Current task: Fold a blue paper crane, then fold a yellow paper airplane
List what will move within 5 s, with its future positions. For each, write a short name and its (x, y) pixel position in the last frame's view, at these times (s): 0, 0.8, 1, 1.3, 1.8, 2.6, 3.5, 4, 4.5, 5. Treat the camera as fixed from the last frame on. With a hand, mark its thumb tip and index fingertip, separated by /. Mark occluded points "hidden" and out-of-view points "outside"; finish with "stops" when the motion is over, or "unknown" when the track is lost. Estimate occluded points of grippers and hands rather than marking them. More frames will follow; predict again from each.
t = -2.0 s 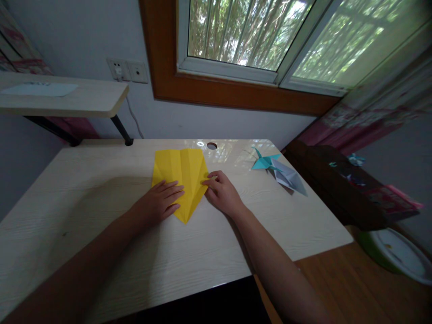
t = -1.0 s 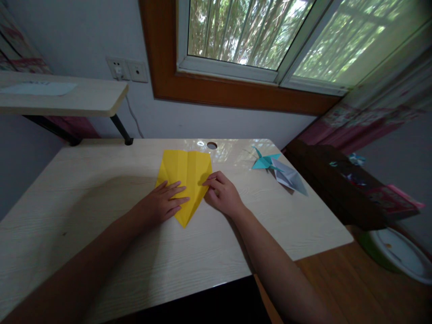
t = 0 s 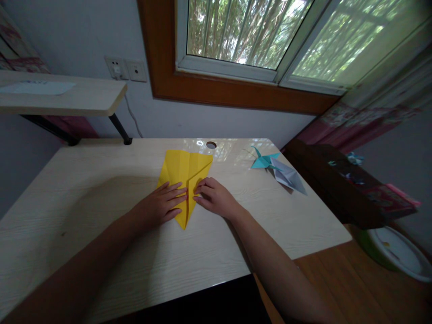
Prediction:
yellow folded paper: (184, 180) (185, 179) (185, 179) (185, 180) (187, 178) (187, 178) (188, 179) (187, 179) (186, 178) (176, 174)
left hand: (180, 210)/(189, 198) (180, 211)/(187, 197) (179, 211)/(186, 197) (180, 214)/(185, 200) (180, 214)/(188, 202) (179, 219)/(190, 215) (177, 221)/(192, 213) (177, 220)/(192, 212) (180, 219)/(193, 210) (180, 210)/(190, 198)
right hand: (196, 198)/(195, 195) (189, 210)/(189, 195) (190, 209)/(188, 191) (189, 209)/(188, 186) (192, 205)/(192, 184) (194, 197)/(196, 180) (205, 184)/(209, 171) (208, 177)/(213, 165) (209, 175)/(215, 163) (194, 197)/(194, 177)

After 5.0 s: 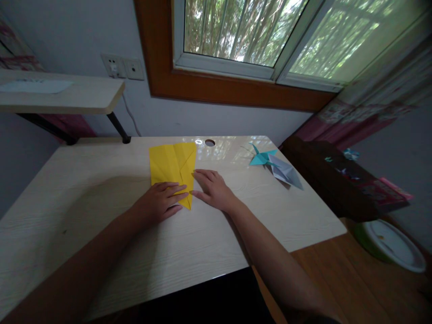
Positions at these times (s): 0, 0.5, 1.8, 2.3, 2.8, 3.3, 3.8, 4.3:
yellow folded paper: (175, 171) (175, 170) (177, 174) (188, 181) stops
left hand: (180, 207)/(189, 195) (180, 206)/(189, 195) (179, 209)/(190, 201) (180, 218)/(192, 214) (180, 219)/(190, 216) (182, 218)/(194, 215) (183, 219)/(194, 211) (185, 220)/(196, 203)
right hand: (194, 194)/(193, 174) (190, 209)/(188, 180) (194, 193)/(189, 182) (196, 189)/(192, 179) (195, 188)/(191, 182) (195, 186)/(193, 180) (198, 184)/(194, 179) (199, 184)/(198, 181)

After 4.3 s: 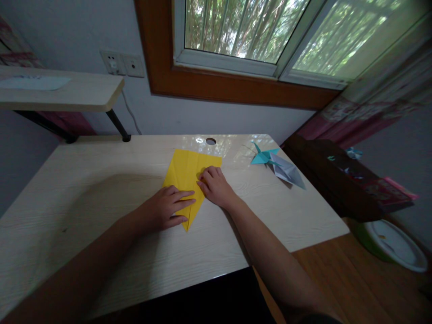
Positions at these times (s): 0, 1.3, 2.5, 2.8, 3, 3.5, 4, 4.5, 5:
left hand: (186, 219)/(197, 203) (190, 218)/(195, 199) (192, 219)/(197, 196) (192, 219)/(197, 196) (192, 219)/(198, 196) (193, 219)/(198, 198) (192, 217)/(197, 196) (191, 213)/(194, 190) (188, 217)/(191, 192)
right hand: (199, 183)/(199, 180) (199, 183)/(199, 179) (219, 174)/(222, 164) (216, 171)/(223, 159) (206, 179)/(213, 161) (222, 165)/(230, 152) (229, 160)/(233, 151) (203, 190)/(198, 177) (203, 177)/(207, 163)

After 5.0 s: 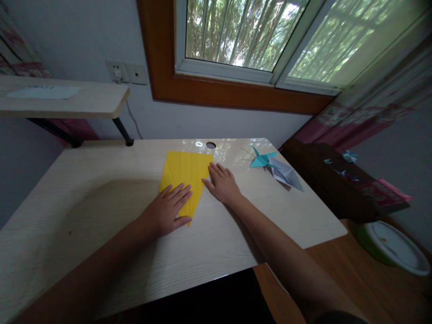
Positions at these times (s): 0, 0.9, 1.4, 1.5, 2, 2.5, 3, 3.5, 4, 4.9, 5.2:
yellow folded paper: (186, 180) (182, 179) (177, 179) (177, 179) (177, 179) (178, 179) (186, 177) (186, 175) (187, 177) (181, 180) (182, 182)
left hand: (190, 219)/(192, 195) (188, 213)/(191, 193) (181, 205)/(185, 190) (182, 205)/(185, 190) (181, 206)/(186, 190) (177, 201)/(181, 184) (167, 184)/(168, 172) (157, 182)/(167, 173) (167, 187)/(175, 183) (177, 199)/(183, 185) (178, 198)/(181, 181)
right hand: (204, 180)/(207, 166) (203, 183)/(201, 170) (196, 219)/(192, 199) (199, 223)/(192, 207) (204, 224)/(192, 210) (190, 215)/(184, 198) (191, 211)/(184, 201) (191, 210)/(184, 198) (191, 212)/(184, 197) (192, 216)/(181, 206) (191, 224)/(183, 214)

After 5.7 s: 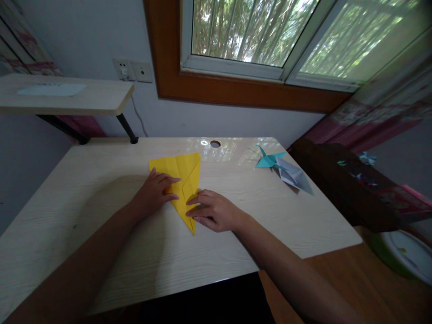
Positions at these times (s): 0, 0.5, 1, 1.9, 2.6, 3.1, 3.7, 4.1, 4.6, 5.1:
yellow folded paper: (181, 184) (181, 183) (181, 183) (182, 183) (189, 177) (189, 177) (189, 178) (189, 183) (192, 179) (193, 176)
left hand: (177, 196)/(179, 181) (178, 187)/(185, 184) (179, 186)/(185, 183) (179, 185)/(185, 183) (182, 196)/(188, 191) (184, 199)/(189, 186) (168, 178)/(169, 168) (165, 176)/(162, 165) (171, 183)/(175, 174) (184, 208)/(188, 186)
right hand: (197, 221)/(188, 217) (196, 222)/(188, 215) (191, 225)/(184, 203) (191, 225)/(183, 205) (195, 210)/(192, 199) (195, 210)/(192, 199) (194, 211)/(191, 203) (194, 215)/(191, 208) (197, 208)/(190, 201) (198, 205)/(191, 195)

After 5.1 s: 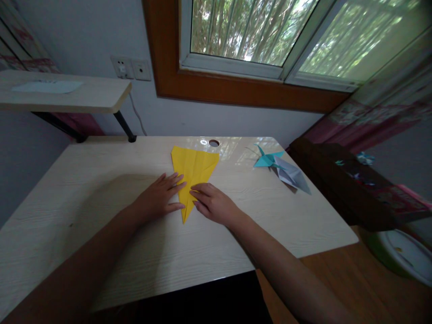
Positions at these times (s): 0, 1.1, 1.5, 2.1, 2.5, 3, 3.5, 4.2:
yellow folded paper: (191, 175) (191, 176) (180, 184) (177, 187) stops
left hand: (182, 207)/(186, 185) (184, 206)/(187, 186) (178, 195)/(184, 183) (179, 201)/(179, 199) (177, 205)/(178, 204) stops
right hand: (196, 204)/(188, 195) (197, 204)/(188, 198) (195, 212)/(185, 210) (196, 214)/(184, 213) (195, 214)/(182, 210) (193, 215)/(184, 213) (193, 218)/(185, 218) (191, 231)/(183, 215)

